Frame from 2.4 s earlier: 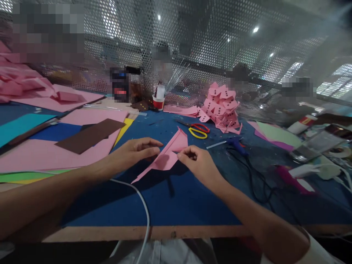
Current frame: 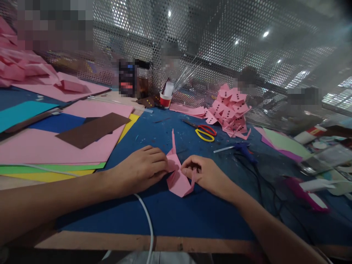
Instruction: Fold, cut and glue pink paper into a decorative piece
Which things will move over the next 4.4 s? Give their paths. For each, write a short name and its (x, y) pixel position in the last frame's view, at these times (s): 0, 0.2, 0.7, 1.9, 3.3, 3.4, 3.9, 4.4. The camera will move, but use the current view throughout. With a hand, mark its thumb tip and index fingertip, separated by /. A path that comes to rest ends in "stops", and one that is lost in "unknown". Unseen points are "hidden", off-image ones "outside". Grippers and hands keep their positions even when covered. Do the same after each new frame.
left hand: (167, 170)/(168, 171) (166, 169)/(168, 171) (168, 165)/(168, 169) (166, 163)/(166, 167) (165, 164)/(165, 165) (164, 164)/(166, 164) (165, 166)/(169, 170) (163, 169)/(171, 174)
right hand: (184, 170)/(182, 171) (178, 168)/(177, 169) (173, 168)/(176, 169) (173, 168)/(176, 168) (172, 169)/(177, 169) (173, 169)/(177, 169) stops

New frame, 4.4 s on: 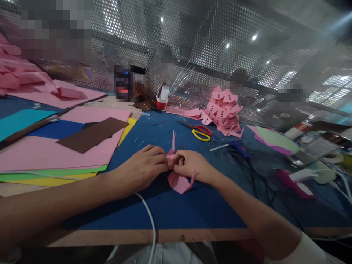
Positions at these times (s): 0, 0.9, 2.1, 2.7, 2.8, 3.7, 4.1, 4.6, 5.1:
pink folded paper glasses: (176, 174) (175, 173) (176, 171) (175, 171) (175, 171) (177, 176) (179, 177) (178, 170) (183, 157)
left hand: (163, 168)/(171, 172) (155, 170)/(168, 173) (156, 161)/(168, 168) (163, 157)/(168, 149) (163, 157)/(166, 148) (166, 161)/(170, 157) (168, 162)/(172, 160) (166, 151)/(173, 155) (174, 168)/(175, 160)
right hand: (175, 169)/(175, 166) (176, 169)/(175, 166) (180, 160)/(182, 162) (176, 166)/(178, 164) (176, 166)/(178, 164) (174, 167)/(175, 164) (175, 166)/(176, 166) (178, 155)/(178, 156) (188, 143)/(186, 141)

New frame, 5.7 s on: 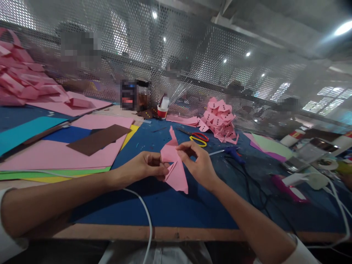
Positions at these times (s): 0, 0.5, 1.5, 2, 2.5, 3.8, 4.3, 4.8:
pink folded paper glasses: (174, 163) (173, 163) (162, 186) (143, 189) (144, 170) (165, 160) (167, 155) (164, 158)
left hand: (171, 171)/(167, 172) (169, 162)/(169, 166) (169, 159)/(168, 160) (170, 165)/(166, 167) (163, 146)/(172, 157) (145, 131)/(156, 136) (159, 140)/(162, 137) (165, 150)/(169, 142)
right hand: (180, 152)/(177, 150) (179, 156)/(175, 154) (168, 163)/(170, 162) (171, 162)/(170, 156) (178, 156)/(180, 155) (181, 155)/(183, 155) (174, 159)/(176, 158) (168, 165)/(168, 165)

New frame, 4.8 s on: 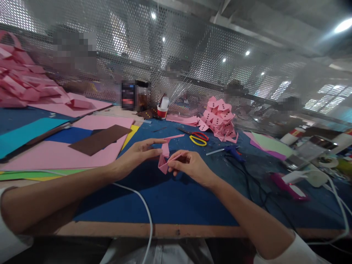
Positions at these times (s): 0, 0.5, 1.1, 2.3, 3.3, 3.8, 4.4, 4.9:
pink folded paper glasses: (164, 157) (164, 154) (170, 156) (166, 163) (168, 152) (167, 152) stops
left hand: (165, 149)/(169, 142) (166, 155)/(170, 147) (170, 164)/(174, 156) (171, 160)/(169, 161) (166, 159)/(169, 161) (164, 160)/(168, 161) stops

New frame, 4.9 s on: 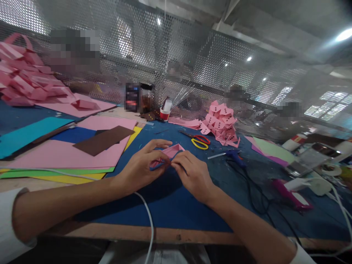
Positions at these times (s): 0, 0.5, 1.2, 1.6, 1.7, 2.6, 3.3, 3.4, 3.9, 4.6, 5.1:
pink folded paper glasses: (169, 153) (169, 152) (169, 152) (169, 152) (168, 152) (168, 148) (168, 147) (168, 147) (169, 147) (171, 152) (167, 169)
left hand: (166, 163)/(170, 163) (166, 161)/(168, 162) (167, 161)/(168, 164) (167, 161)/(168, 164) (167, 161)/(167, 164) (164, 159)/(166, 162) (164, 159)/(166, 162) (164, 159)/(166, 163) (165, 163)/(168, 166) (167, 170)/(171, 172) (168, 179)/(175, 172)
right hand: (175, 164)/(172, 166) (173, 165)/(173, 164) (174, 165)/(174, 164) (175, 166)/(172, 166) (175, 166)/(172, 166) (177, 163)/(175, 164) (176, 165)/(174, 161) (174, 167)/(172, 158) (174, 168)/(170, 166) (187, 149)/(186, 147) (186, 151)/(185, 148)

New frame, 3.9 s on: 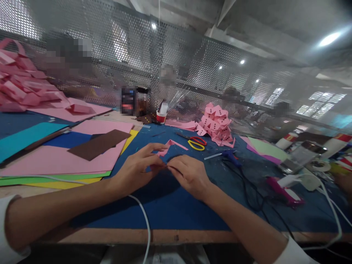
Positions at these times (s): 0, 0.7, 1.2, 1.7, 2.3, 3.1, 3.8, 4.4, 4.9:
pink folded paper glasses: (166, 149) (168, 154) (164, 170) (160, 174) (163, 185) (160, 195) (153, 198) stops
left hand: (162, 165)/(164, 168) (163, 172)/(168, 173) (164, 180)/(171, 173) (168, 156)/(170, 148) (171, 156)/(169, 157) (172, 159)/(170, 163) (169, 164)/(171, 165) stops
right hand: (170, 169)/(167, 168) (183, 151)/(182, 149) (183, 152)/(181, 150) (177, 154)/(174, 153) (179, 154)/(178, 153) (175, 161)/(173, 160) (176, 164)/(173, 163) (175, 164)/(173, 165) (175, 164)/(173, 166)

